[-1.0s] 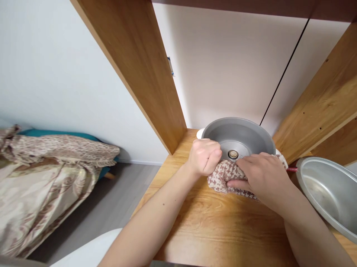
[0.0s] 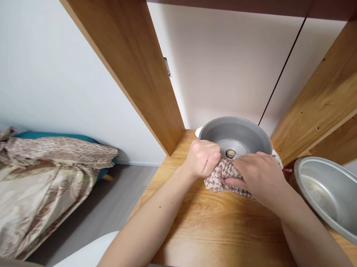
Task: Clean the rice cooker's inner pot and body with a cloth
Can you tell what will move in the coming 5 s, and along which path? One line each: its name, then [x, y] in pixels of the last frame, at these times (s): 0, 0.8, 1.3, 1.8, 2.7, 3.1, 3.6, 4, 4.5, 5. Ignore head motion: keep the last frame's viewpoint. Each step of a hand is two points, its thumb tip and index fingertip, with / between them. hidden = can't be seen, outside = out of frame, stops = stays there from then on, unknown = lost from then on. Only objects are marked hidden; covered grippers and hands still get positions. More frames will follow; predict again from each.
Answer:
left hand: [219, 154]/[211, 165] [222, 161]/[212, 168] [222, 160]/[213, 168] [225, 159]/[213, 167] [226, 165]/[213, 167] [227, 164]/[213, 167] [223, 159]/[209, 166] stops

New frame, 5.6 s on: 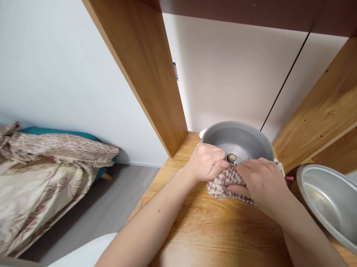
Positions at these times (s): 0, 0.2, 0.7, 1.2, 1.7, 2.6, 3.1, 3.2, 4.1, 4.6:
right hand: [223, 185]/[241, 180] [231, 187]/[247, 181] [225, 185]/[243, 181] [223, 184]/[243, 180] [225, 185]/[243, 180] [231, 187]/[249, 182] [226, 183]/[245, 181] [228, 183]/[247, 181] [222, 184]/[240, 179] [231, 187]/[249, 181]

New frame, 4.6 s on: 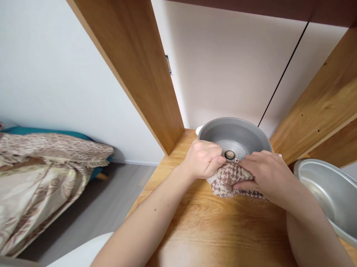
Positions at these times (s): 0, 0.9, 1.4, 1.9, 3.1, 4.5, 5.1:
right hand: [228, 184]/[246, 177] [221, 182]/[239, 176] [223, 183]/[240, 176] [226, 183]/[244, 176] [226, 183]/[243, 177] [220, 179]/[238, 177] [221, 181]/[239, 177]

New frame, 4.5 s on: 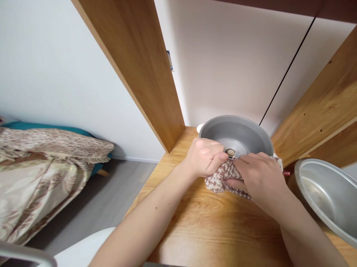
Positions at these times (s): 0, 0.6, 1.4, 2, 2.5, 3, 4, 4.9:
left hand: [227, 154]/[212, 163] [227, 155]/[212, 163] [232, 160]/[215, 166] [229, 158]/[213, 166] [229, 156]/[215, 165] [229, 156]/[213, 165] [223, 151]/[212, 164] [224, 151]/[212, 164]
right hand: [221, 177]/[239, 176] [222, 179]/[240, 175] [226, 173]/[239, 176] [225, 171]/[237, 176] [227, 180]/[246, 175] [225, 175]/[240, 177] [223, 181]/[240, 177] [224, 182]/[242, 177]

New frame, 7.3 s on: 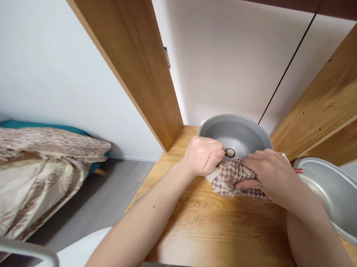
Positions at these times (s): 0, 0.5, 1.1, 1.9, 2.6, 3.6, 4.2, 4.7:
right hand: [229, 180]/[248, 176] [227, 180]/[246, 177] [227, 180]/[245, 176] [225, 180]/[243, 176] [222, 177]/[239, 176] [227, 182]/[245, 177] [231, 180]/[248, 178] [221, 180]/[241, 176]

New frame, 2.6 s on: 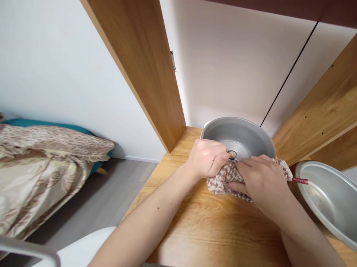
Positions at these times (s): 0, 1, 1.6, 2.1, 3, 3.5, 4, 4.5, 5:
brown and white houndstooth cloth: [230, 177] [235, 178] [238, 179] [230, 177] [231, 177] [236, 179] [236, 179] [232, 178] [237, 180]
right hand: [224, 178]/[241, 178] [230, 183]/[247, 179] [233, 182]/[251, 180] [224, 181]/[243, 178] [224, 180]/[244, 178] [231, 182]/[249, 179] [230, 183]/[248, 178] [226, 181]/[245, 178] [233, 183]/[248, 178]

